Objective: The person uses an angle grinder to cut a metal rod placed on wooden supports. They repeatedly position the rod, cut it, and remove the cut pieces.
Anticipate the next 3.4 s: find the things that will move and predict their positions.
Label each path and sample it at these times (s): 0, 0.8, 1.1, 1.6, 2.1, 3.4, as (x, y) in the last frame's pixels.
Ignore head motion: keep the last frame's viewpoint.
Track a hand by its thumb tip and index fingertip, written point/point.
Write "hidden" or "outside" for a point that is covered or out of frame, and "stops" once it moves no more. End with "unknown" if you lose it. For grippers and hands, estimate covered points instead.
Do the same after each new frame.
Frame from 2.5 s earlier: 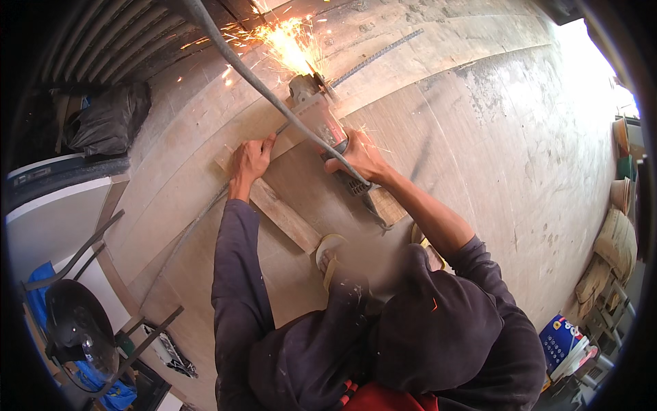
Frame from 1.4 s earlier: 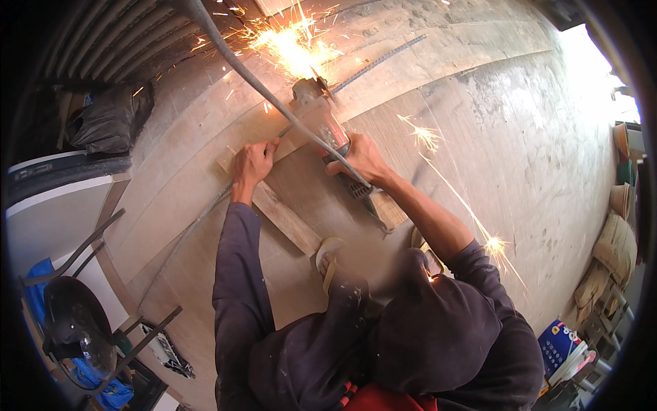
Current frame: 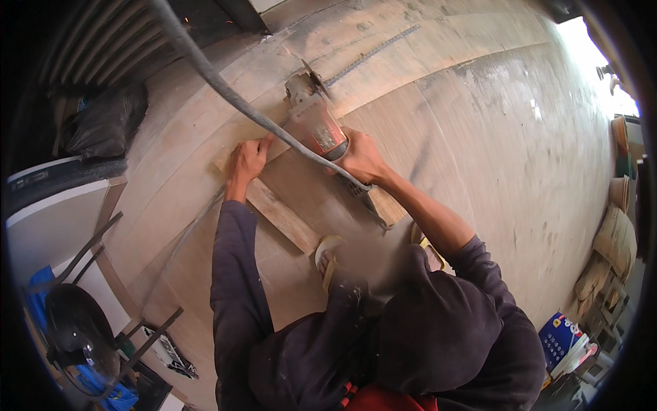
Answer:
red angle grinder: (320, 129) (319, 129) (318, 127) (319, 127) (320, 126) (326, 146)
long ribbed metal rod: (277, 129) (276, 131) (278, 130) (277, 131) (278, 130) (267, 140)
right hand: (327, 165)/(334, 143) (327, 165)/(334, 147) (326, 167)/(332, 149) (326, 166)/(334, 148) (326, 165)/(335, 150) (335, 186)/(338, 156)

